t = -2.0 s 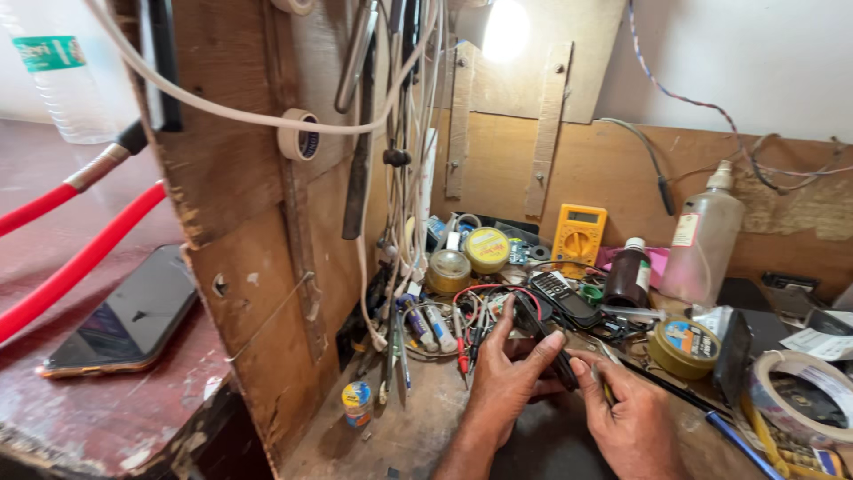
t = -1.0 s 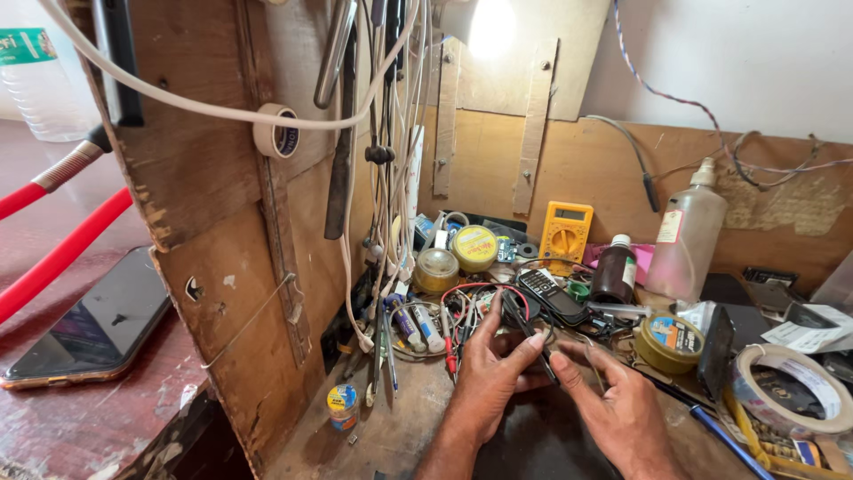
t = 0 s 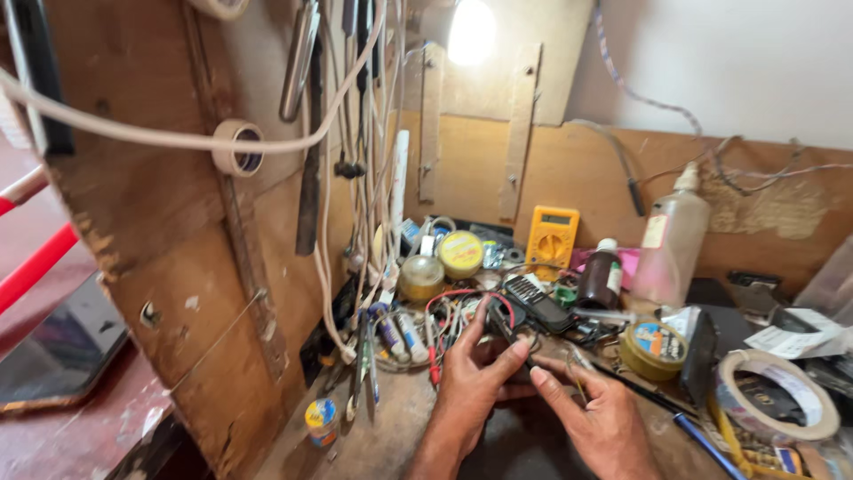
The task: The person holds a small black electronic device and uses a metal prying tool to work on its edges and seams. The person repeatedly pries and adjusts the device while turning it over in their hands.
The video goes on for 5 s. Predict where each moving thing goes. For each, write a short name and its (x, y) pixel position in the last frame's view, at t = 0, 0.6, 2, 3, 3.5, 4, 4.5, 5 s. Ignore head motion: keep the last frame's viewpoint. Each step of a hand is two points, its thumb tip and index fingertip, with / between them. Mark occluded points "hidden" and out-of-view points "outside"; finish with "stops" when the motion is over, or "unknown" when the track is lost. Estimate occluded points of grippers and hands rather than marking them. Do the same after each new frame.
thin metal prying tool: (577, 381) (575, 385) (567, 386) (556, 352) (543, 348) (531, 348) hidden hidden
right hand: (540, 379)/(537, 360) (540, 381)/(540, 357) (540, 375)/(542, 361) (525, 342)/(529, 327) (518, 341)/(521, 322) (513, 345)/(513, 325) (511, 345)/(511, 329) (570, 347)/(577, 337)

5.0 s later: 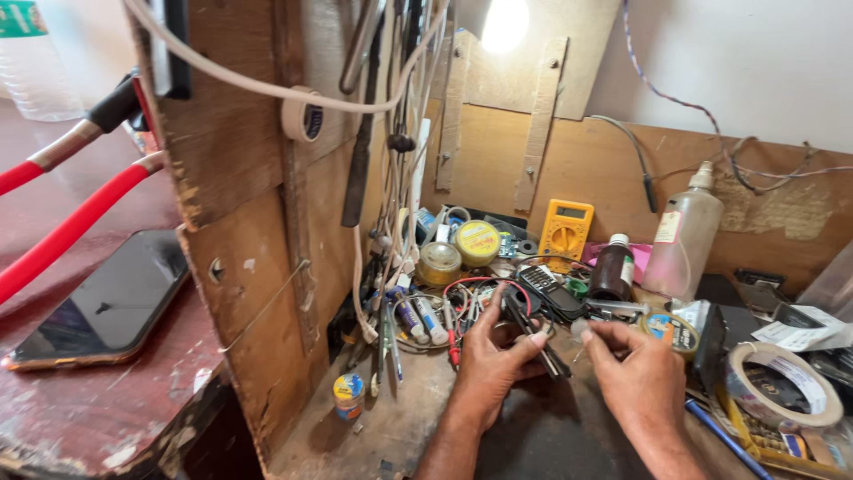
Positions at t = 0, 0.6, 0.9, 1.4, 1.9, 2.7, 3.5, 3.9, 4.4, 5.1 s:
left hand: (542, 337)/(505, 281) (535, 334)/(498, 282) (539, 334)/(497, 282) (544, 333)/(499, 284) (544, 332)/(500, 286) (563, 323)/(528, 308) (556, 326)/(539, 313) (564, 321)/(535, 307) (552, 318)/(537, 309) (550, 318)/(531, 298)
right hand: (587, 333)/(593, 324) (559, 350)/(545, 324) (553, 355)/(539, 334) (558, 353)/(543, 335) (563, 349)/(548, 334) (576, 337)/(545, 329) (565, 341)/(536, 332) (560, 346)/(534, 332) (558, 345)/(533, 329) (556, 346)/(531, 337)

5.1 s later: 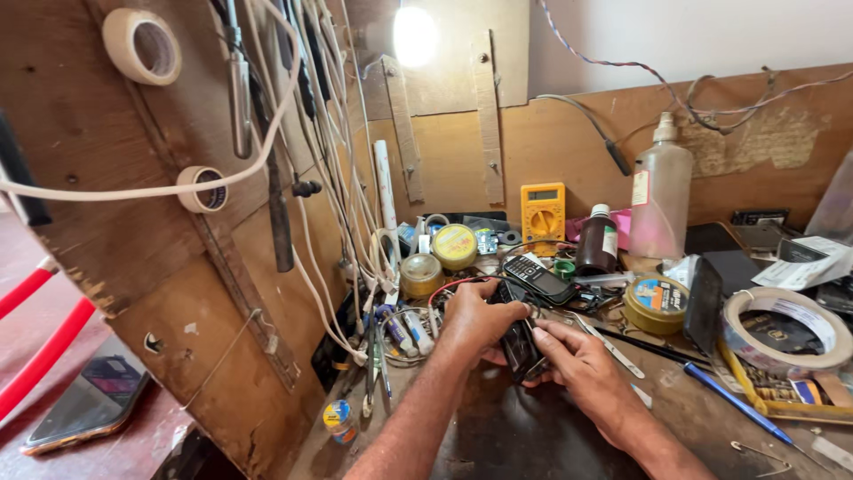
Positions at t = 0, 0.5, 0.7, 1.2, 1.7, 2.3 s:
left hand: (527, 308)/(511, 291) (519, 311)/(490, 285) (512, 303)/(502, 285) (510, 304)/(504, 288) (512, 305)/(504, 286) (503, 309)/(491, 283)
right hand: (539, 335)/(518, 329) (542, 331)/(518, 331) (542, 330)/(516, 331) (535, 331)/(514, 328) (530, 340)/(520, 328) (526, 355)/(524, 325)

